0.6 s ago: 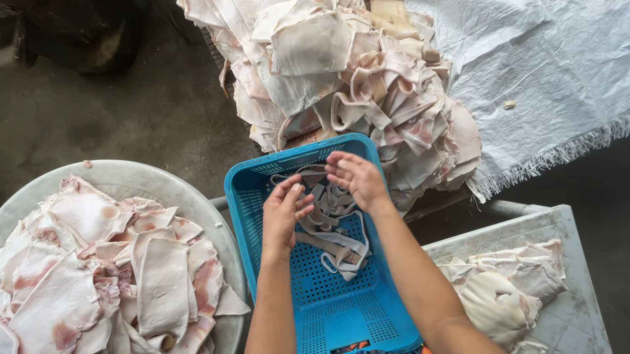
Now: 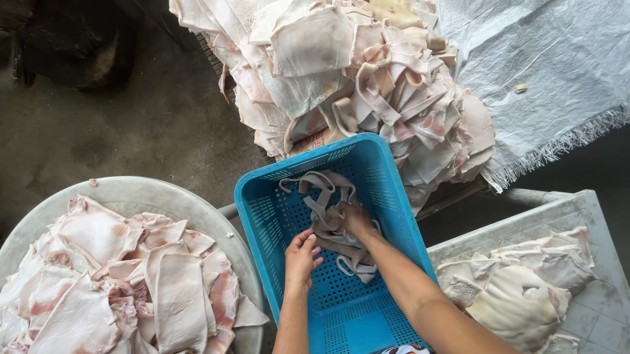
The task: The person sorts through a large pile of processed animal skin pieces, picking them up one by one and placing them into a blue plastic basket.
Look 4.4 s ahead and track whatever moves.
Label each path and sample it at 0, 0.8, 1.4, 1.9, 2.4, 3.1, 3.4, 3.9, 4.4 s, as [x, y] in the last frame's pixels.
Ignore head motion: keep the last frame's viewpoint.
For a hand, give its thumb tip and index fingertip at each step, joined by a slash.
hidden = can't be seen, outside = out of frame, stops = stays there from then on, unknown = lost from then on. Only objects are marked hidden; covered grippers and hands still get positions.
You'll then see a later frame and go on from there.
bunch of pale pink skin strips: [329, 205] [337, 240] [394, 216] [409, 62] hidden hidden hidden hidden hidden
bunch of thin whitish skin strips: [295, 184] [295, 184] [295, 184] [295, 184] [302, 186] [316, 224] [331, 230] stops
left hand: [312, 237]/[312, 232] [312, 215]/[327, 207] [331, 207]/[340, 191] [305, 193]/[310, 180] [284, 223]/[287, 214] [292, 233]/[297, 224] [288, 235]/[291, 226] [307, 230]/[308, 219] [317, 226]/[317, 211]
right hand: [334, 221]/[340, 213] [333, 259]/[333, 244] [398, 217]/[384, 199] [401, 36]/[409, 17] [311, 197]/[301, 183] [321, 247]/[318, 222] [329, 237]/[326, 224] [333, 237]/[334, 226] [337, 238]/[332, 227]

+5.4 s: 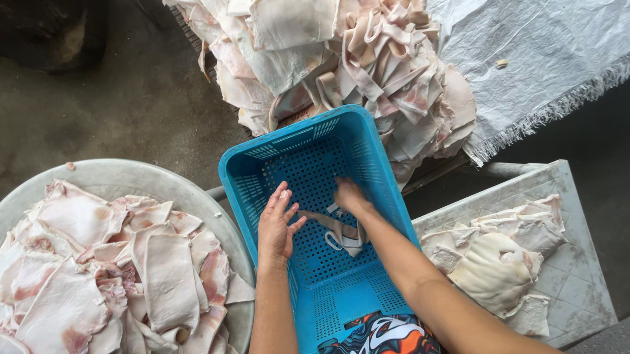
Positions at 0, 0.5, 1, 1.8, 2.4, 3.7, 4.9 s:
blue plastic basket: [323, 224] [323, 224] [323, 224] [323, 224] [323, 224] [323, 224] [335, 219]
small bunch of pinkish skin strips: [341, 232] [331, 232] [333, 251] [330, 244] [409, 82] hidden hidden
left hand: [285, 194]/[285, 183] [280, 209]/[282, 198] [284, 211]/[286, 202] [313, 208]/[314, 199] [302, 178]/[307, 166] [292, 195]/[296, 186] [270, 237]/[252, 229]
right hand: [337, 191]/[334, 178] [332, 233]/[339, 214] [332, 255]/[326, 244] [323, 228]/[322, 217] [400, 81]/[421, 55] [394, 75]/[403, 51] [391, 182]/[396, 160]

